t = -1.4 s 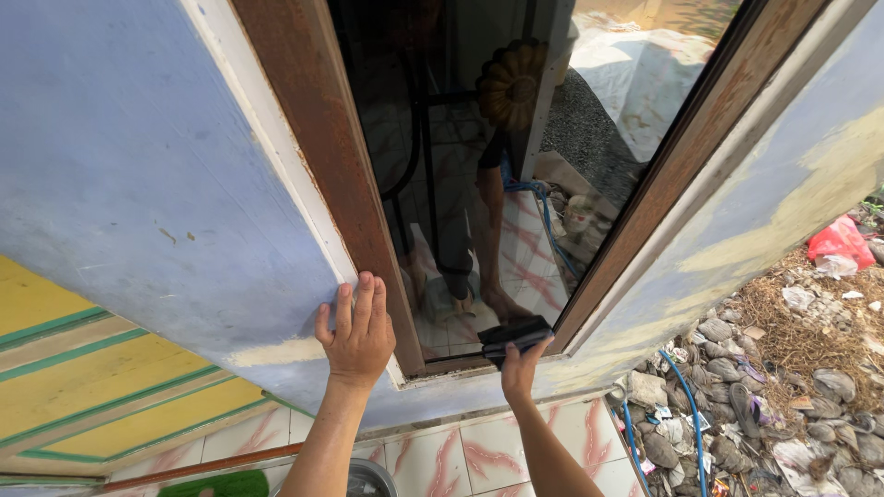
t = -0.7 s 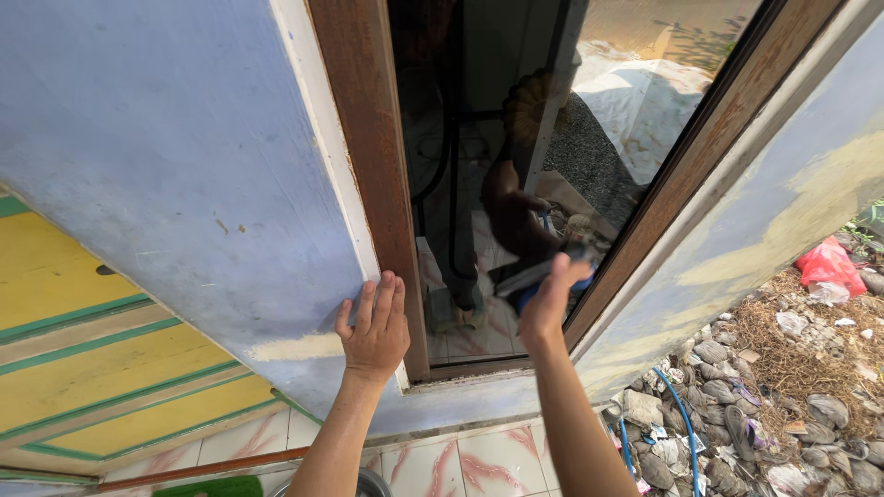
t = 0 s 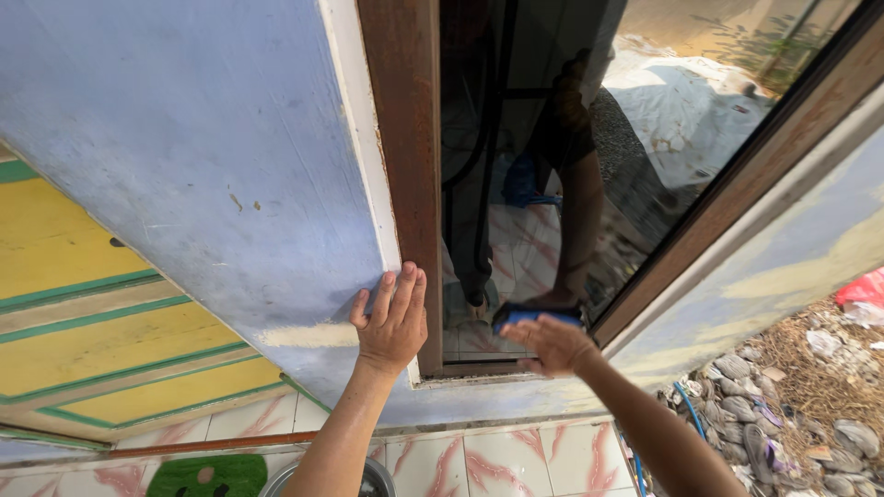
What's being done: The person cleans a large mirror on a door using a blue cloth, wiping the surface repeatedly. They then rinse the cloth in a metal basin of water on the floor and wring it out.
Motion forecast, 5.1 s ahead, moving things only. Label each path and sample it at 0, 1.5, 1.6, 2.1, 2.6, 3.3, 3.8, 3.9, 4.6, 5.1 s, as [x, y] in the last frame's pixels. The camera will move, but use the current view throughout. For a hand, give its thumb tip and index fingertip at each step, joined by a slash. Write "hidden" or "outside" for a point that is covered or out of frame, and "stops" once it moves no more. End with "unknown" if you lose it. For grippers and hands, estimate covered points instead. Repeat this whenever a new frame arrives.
blue and gray cleaning cloth: [539, 322] [493, 329] [487, 345] [494, 351] [515, 197] [525, 209] [642, 166] [572, 213] [594, 171] [727, 5]
left hand: [412, 295]/[420, 269] [417, 300]/[426, 277] [416, 299]/[426, 276] [419, 297]/[432, 274] [418, 274]/[429, 244] [408, 251]/[419, 224] [408, 247]/[418, 210] [406, 229]/[417, 187] [379, 157]/[400, 119] [382, 156]/[402, 124]
right hand: [519, 362]/[507, 327] [474, 370]/[455, 340] [475, 383]/[455, 354] [488, 387]/[463, 363] [496, 264]/[460, 215] [472, 252]/[512, 191] [566, 191]/[649, 147] [507, 238]/[575, 191] [514, 204]/[594, 141] [602, 80]/[715, 1]

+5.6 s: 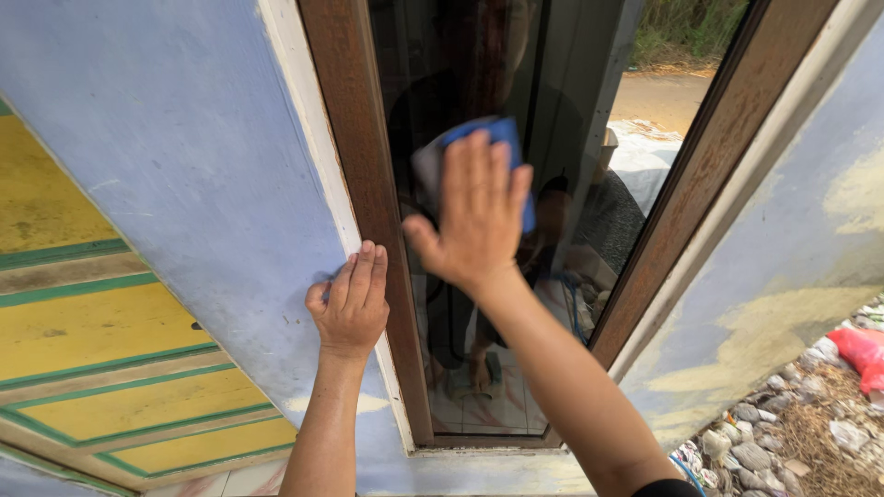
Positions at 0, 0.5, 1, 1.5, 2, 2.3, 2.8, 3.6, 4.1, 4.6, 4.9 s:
blue and gray cleaning cloth: [477, 168] [494, 256] [569, 219] [573, 127] [488, 153] [605, 179] [623, 59] [552, 344] [606, 208] [606, 49] [463, 128]
left hand: [364, 267]/[378, 249] [366, 269]/[376, 250] [363, 267]/[374, 245] [378, 223]/[394, 204] [378, 218]/[387, 207] [382, 216]/[388, 209] [380, 218]/[387, 207] [376, 225]/[387, 207] [374, 222]/[386, 207] [376, 225]/[386, 211] [371, 236]/[386, 219]
right hand: [417, 225]/[467, 157] [434, 292]/[480, 233] [495, 244]/[570, 194] [496, 184]/[566, 115] [435, 222]/[474, 145] [518, 207]/[600, 150] [526, 110]/[622, 31] [504, 355]/[553, 333] [532, 235]/[611, 195] [496, 87]/outside [404, 214]/[417, 119]

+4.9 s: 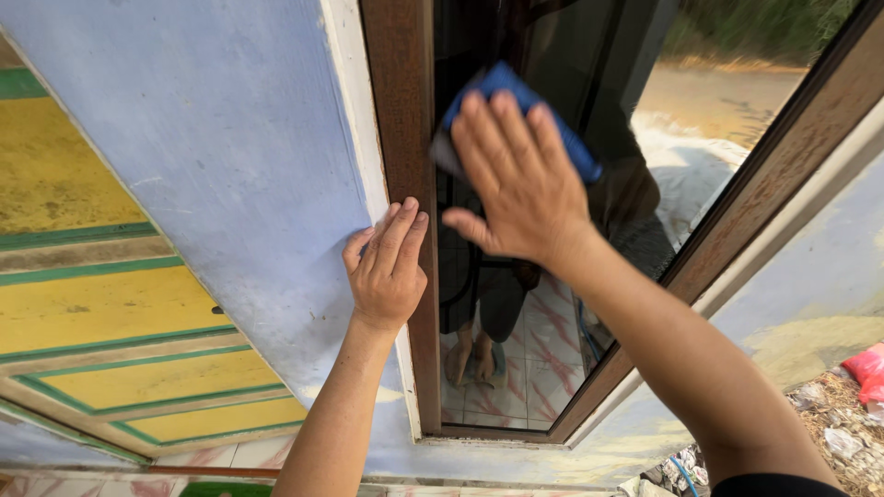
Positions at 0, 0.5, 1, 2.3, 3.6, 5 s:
blue and gray cleaning cloth: [511, 127] [488, 331] [485, 340] [678, 204] [568, 352] [482, 440]
left hand: [403, 233]/[420, 216] [399, 276]/[418, 252] [403, 274]/[419, 254] [418, 224]/[428, 202] [418, 229]/[428, 201] [468, 418]/[459, 416]
right hand: [442, 214]/[462, 114] [462, 365]/[446, 332] [488, 347]/[448, 352] [613, 214]/[682, 185] [534, 362]/[576, 348] [495, 435]/[499, 417]

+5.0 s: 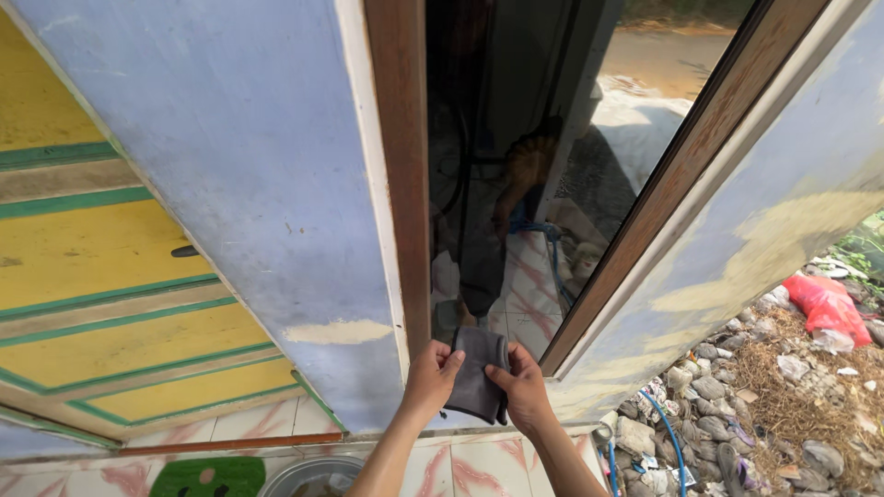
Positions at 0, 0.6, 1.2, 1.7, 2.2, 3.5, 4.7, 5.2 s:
blue and gray cleaning cloth: [477, 373] [396, 463] [421, 413] [452, 412] [483, 417] [517, 420] [627, 174] [609, 165]
left hand: [462, 352]/[452, 353] [387, 418]/[390, 415] [333, 377]/[372, 389] [372, 391]/[362, 387] [393, 424]/[394, 407] [497, 410]/[474, 385] [588, 180]/[585, 171] [581, 182]/[594, 164]
right hand: [489, 368]/[492, 351] [422, 472]/[428, 453] [484, 436]/[481, 421] [537, 419]/[545, 398] [581, 410]/[573, 399] [537, 415]/[552, 387] [657, 187]/[657, 169] [636, 187]/[630, 156]

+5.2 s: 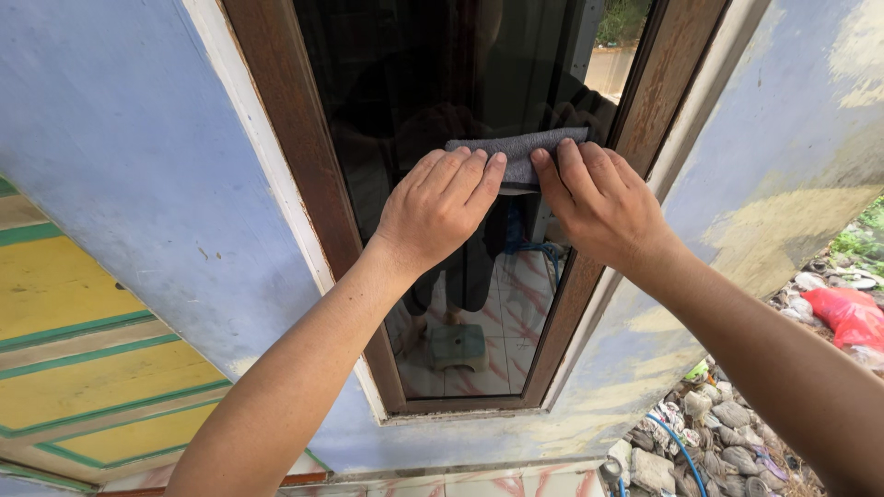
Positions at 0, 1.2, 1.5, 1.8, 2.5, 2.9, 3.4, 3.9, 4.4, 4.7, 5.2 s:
blue and gray cleaning cloth: [517, 157] [497, 351] [492, 374] [489, 392] [484, 444] [494, 433] [495, 336] [441, 203] [443, 266] [443, 320] [450, 383]
left hand: [488, 178]/[497, 157] [480, 358]/[481, 352] [475, 385]/[478, 377] [472, 407]/[475, 398] [466, 453]/[465, 439] [474, 437]/[476, 425] [462, 352]/[468, 345] [408, 216]/[416, 206] [417, 271]/[419, 267] [423, 324]/[417, 331] [435, 387]/[429, 394]
right hand: [553, 181]/[538, 147] [520, 370]/[513, 356] [513, 394]/[511, 388] [510, 410]/[508, 405] [512, 454]/[500, 440] [521, 441]/[515, 429] [529, 356]/[522, 344] [493, 232]/[457, 211] [488, 282]/[461, 270] [483, 338]/[460, 324] [477, 402]/[463, 385]

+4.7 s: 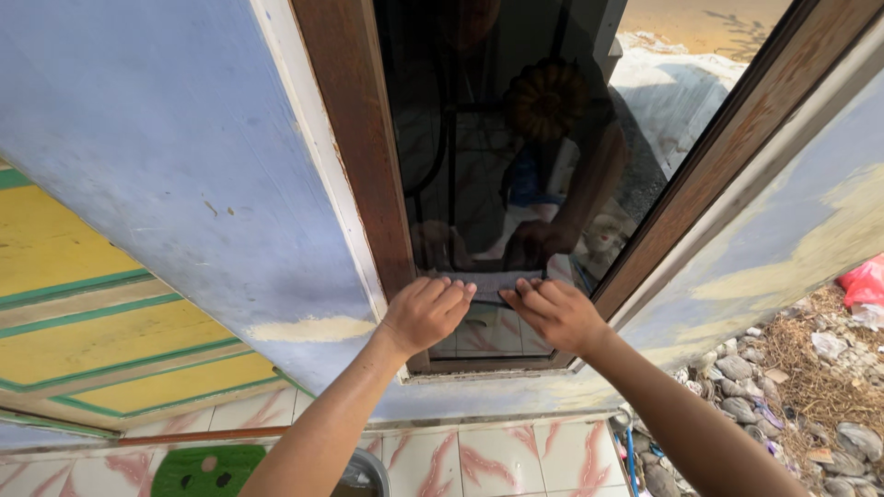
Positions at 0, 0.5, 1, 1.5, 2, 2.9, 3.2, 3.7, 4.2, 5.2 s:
blue and gray cleaning cloth: [488, 286] [480, 348] [477, 362] [474, 365] [471, 244] [472, 56] [471, 154] [472, 270] [473, 335] [475, 384]
left hand: [469, 290]/[461, 297] [466, 352]/[459, 359] [457, 372]/[459, 369] [449, 376]/[454, 363] [427, 267]/[435, 247] [428, 64]/[411, 85] [434, 175]/[432, 160] [445, 290]/[445, 275] [451, 355]/[455, 341] [452, 402]/[456, 393]
right hand: [529, 304]/[505, 290] [509, 366]/[493, 349] [499, 376]/[491, 364] [508, 386]/[490, 365] [529, 271]/[498, 249] [545, 105]/[503, 68] [523, 188]/[493, 162] [511, 291]/[488, 277] [499, 357]/[493, 349] [501, 397]/[493, 389]

